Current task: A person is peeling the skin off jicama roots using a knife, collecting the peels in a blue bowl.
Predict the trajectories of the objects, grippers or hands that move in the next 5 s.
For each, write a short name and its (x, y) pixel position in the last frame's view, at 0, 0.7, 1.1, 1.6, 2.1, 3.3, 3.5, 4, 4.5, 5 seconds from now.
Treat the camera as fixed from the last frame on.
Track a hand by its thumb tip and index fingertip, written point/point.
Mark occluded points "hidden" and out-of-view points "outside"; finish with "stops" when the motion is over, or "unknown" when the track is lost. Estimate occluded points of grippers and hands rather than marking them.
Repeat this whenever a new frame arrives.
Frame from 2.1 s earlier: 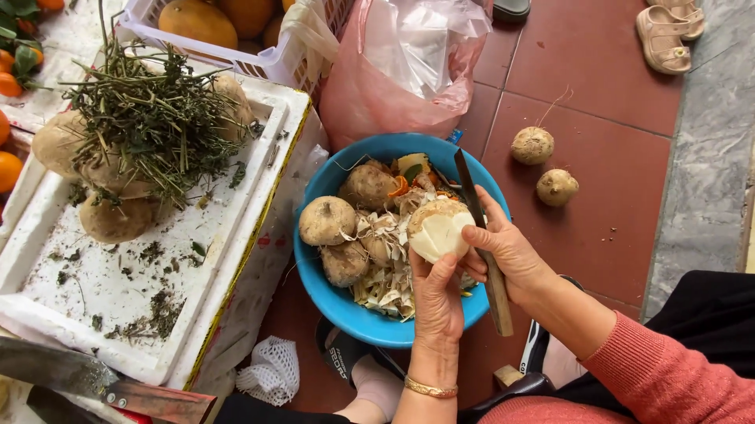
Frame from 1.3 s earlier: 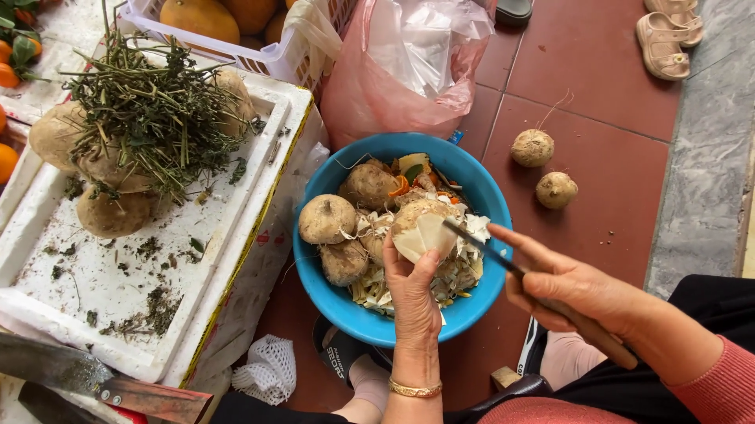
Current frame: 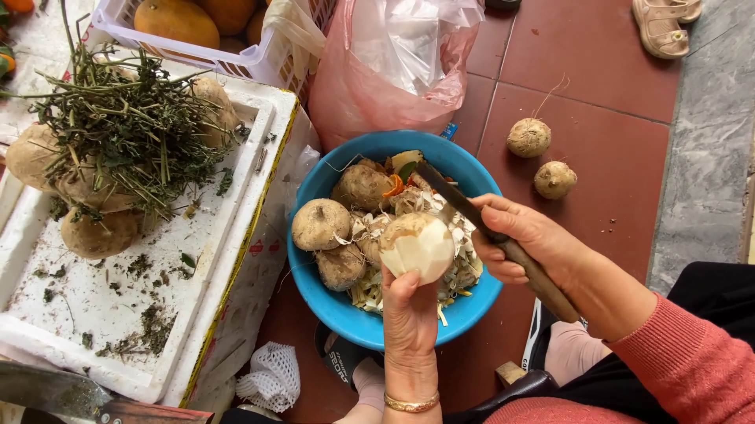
partly peeled white jicama: (416, 247) (398, 247) (396, 244) (389, 253) (391, 250) (403, 252) (414, 251) (414, 259) (416, 276) (402, 260)
dark knife with brown wooden handle: (495, 239) (459, 264) (458, 263) (469, 247) (481, 274) (495, 222) (476, 260) (466, 253) (485, 243) (463, 274)
left hand: (419, 273)/(403, 229) (404, 266)/(390, 232) (406, 265)/(379, 232) (392, 278)/(390, 235) (381, 278)/(405, 242) (400, 274)/(387, 236) (410, 266)/(402, 235) (414, 274)/(403, 242) (410, 302)/(405, 251) (400, 278)/(390, 238)
right hand: (479, 217)/(466, 216) (441, 272)/(424, 220) (437, 272)/(422, 218) (454, 230)/(437, 230) (456, 241)/(437, 200) (481, 213)/(455, 185) (461, 275)/(430, 216) (453, 269)/(431, 234) (467, 220)/(458, 226) (448, 278)/(422, 230)

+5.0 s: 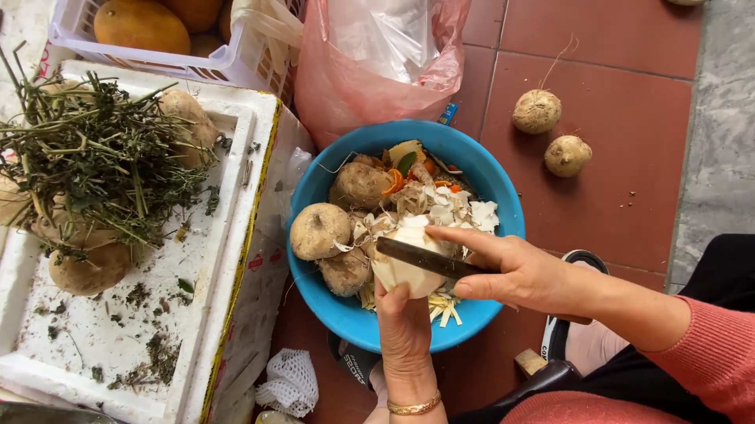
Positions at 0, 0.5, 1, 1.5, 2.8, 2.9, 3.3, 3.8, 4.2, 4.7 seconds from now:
partly peeled white jicama: (409, 261) (409, 259) (410, 279) (448, 269) (443, 261) (446, 270) (453, 281) (460, 292) (459, 302) (477, 283)
dark knife with brown wooden handle: (478, 276) (475, 261) (503, 243) (501, 265) (539, 206) (554, 260) (521, 279) (523, 277) (531, 251) (523, 260)
left hand: (409, 284)/(395, 236) (411, 284)/(393, 237) (395, 299)/(406, 244) (438, 274)/(443, 239) (431, 290)/(412, 243) (433, 293)/(413, 245) (442, 301)/(424, 248) (449, 316)/(430, 260) (436, 328)/(432, 266) (468, 300)/(455, 253)
right hand: (461, 282)/(429, 228) (453, 274)/(430, 233) (485, 206)/(508, 255) (492, 289)/(450, 228) (534, 220)/(493, 182) (538, 264)/(484, 198) (511, 303)/(467, 237) (515, 284)/(474, 263) (506, 217)/(499, 239) (498, 280)/(484, 184)

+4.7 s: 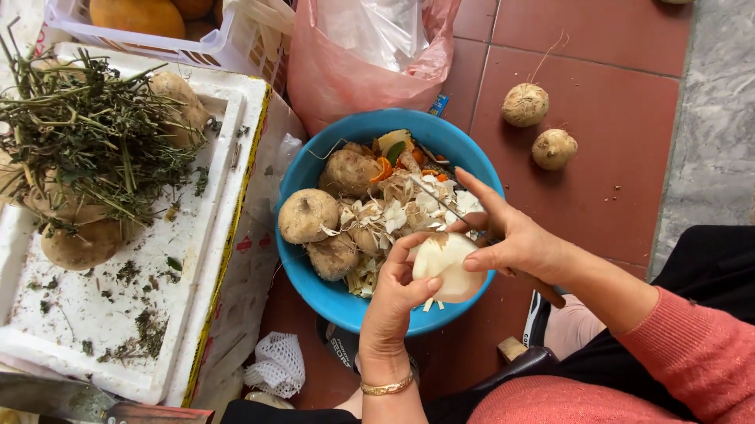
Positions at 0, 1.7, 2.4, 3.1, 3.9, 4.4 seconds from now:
partly peeled white jicama: (449, 266) (449, 222) (392, 266) (375, 272) (373, 279) (384, 276)
dark knife with brown wooden handle: (493, 245) (494, 225) (444, 254) (447, 294) (443, 292) (471, 295)
left hand: (439, 281)/(431, 238) outside (387, 277)/(372, 265) (387, 280)/(351, 263) (378, 289)/(349, 270) (381, 301)/(355, 264)
right hand: (468, 262)/(460, 173) (477, 220)/(456, 156) (420, 275)/(437, 172) (414, 317)/(386, 231) (431, 318)/(398, 246) (455, 278)/(428, 263)

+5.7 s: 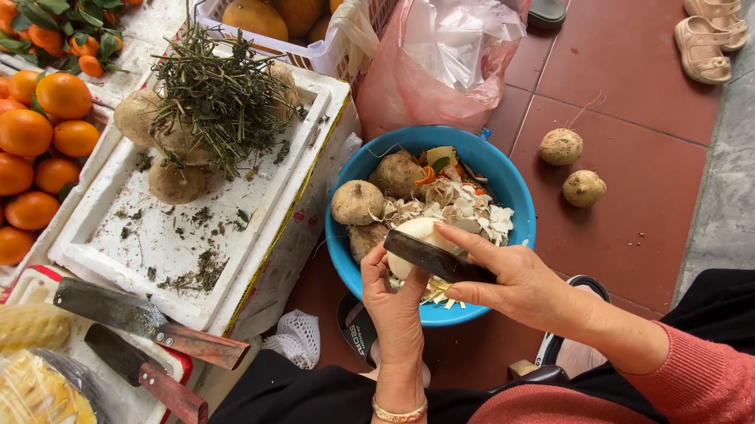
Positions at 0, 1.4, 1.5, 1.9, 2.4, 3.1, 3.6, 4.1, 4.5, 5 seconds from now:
partly peeled white jicama: (420, 249) (421, 256) (419, 257) (420, 264) (423, 271) (415, 261) (413, 268) (412, 273) (424, 263) (423, 250)
dark knife with brown wooden handle: (474, 277) (490, 289) (496, 289) (489, 285) (507, 269) (477, 296) (489, 290) (490, 302) (502, 276) (474, 296)
left hand: (427, 262)/(392, 242) (416, 268)/(398, 246) (413, 270)/(397, 245) (416, 280)/(395, 248) (414, 290)/(402, 253) (409, 276)/(403, 235) (401, 281)/(410, 245) (402, 285)/(412, 250) (403, 262)/(401, 232) (404, 257)/(426, 226)
right hand: (451, 292)/(439, 226) (474, 282)/(444, 229) (479, 287)/(444, 234) (468, 295)/(444, 234) (494, 245)/(482, 246) (454, 309)/(435, 243) (476, 276)/(441, 239) (466, 289)/(435, 259) (501, 253)/(470, 259) (450, 311)/(437, 240)

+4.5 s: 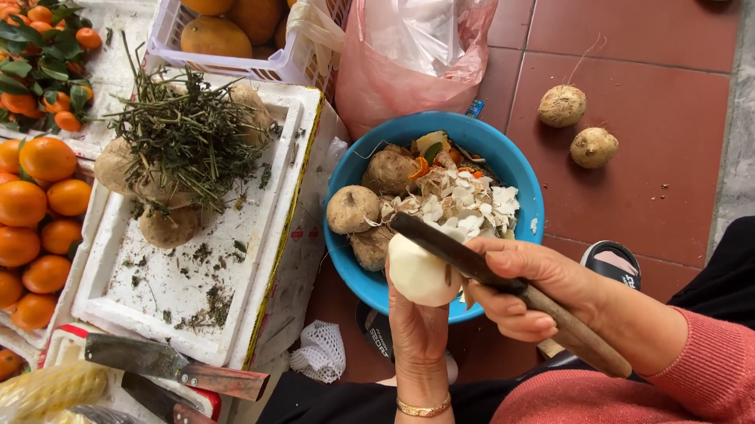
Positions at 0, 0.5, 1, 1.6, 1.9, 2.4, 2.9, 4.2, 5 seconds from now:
dark knife with brown wooden handle: (501, 283) (478, 301) (474, 286) (480, 287) (474, 281) (483, 288) (495, 292) (485, 301) (506, 301)
left hand: (400, 274)/(396, 238) (396, 274)/(419, 231) (396, 279)/(416, 235) (396, 272)/(417, 235) (405, 283)/(399, 241) (401, 283)/(402, 243) (414, 289)/(398, 250) (444, 290)/(386, 254) (399, 281)/(392, 254)
right hand: (496, 259)/(466, 266) (455, 321)/(432, 245) (458, 299)/(431, 252) (467, 292)/(430, 243) (456, 293)/(434, 250) (468, 295)/(440, 245) (466, 280)/(442, 262) (469, 313)/(440, 253) (474, 294)/(445, 224)

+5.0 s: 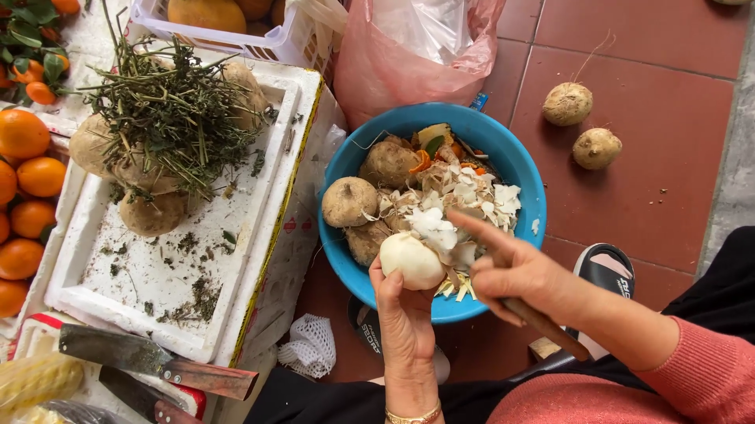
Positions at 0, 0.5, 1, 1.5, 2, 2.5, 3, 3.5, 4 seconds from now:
dark knife with brown wooden handle: (507, 297) (480, 288) (482, 289) (481, 284) (492, 276) (483, 282) (481, 286) (515, 275) (466, 289)
left hand: (398, 272)/(390, 244) (404, 282)/(395, 247) (410, 288)/(395, 247) (415, 291)/(392, 252) (413, 290)/(395, 241) (426, 270)/(398, 245) (428, 279)/(393, 254) (387, 269)/(384, 247) (395, 271)/(385, 257)
right hand: (475, 288)/(447, 215) (461, 297)/(440, 252) (464, 294)/(445, 245) (462, 284)/(451, 262) (471, 262)/(466, 256) (468, 295)/(450, 238) (454, 278)/(456, 273) (482, 261)/(465, 197) (441, 304)/(429, 238)

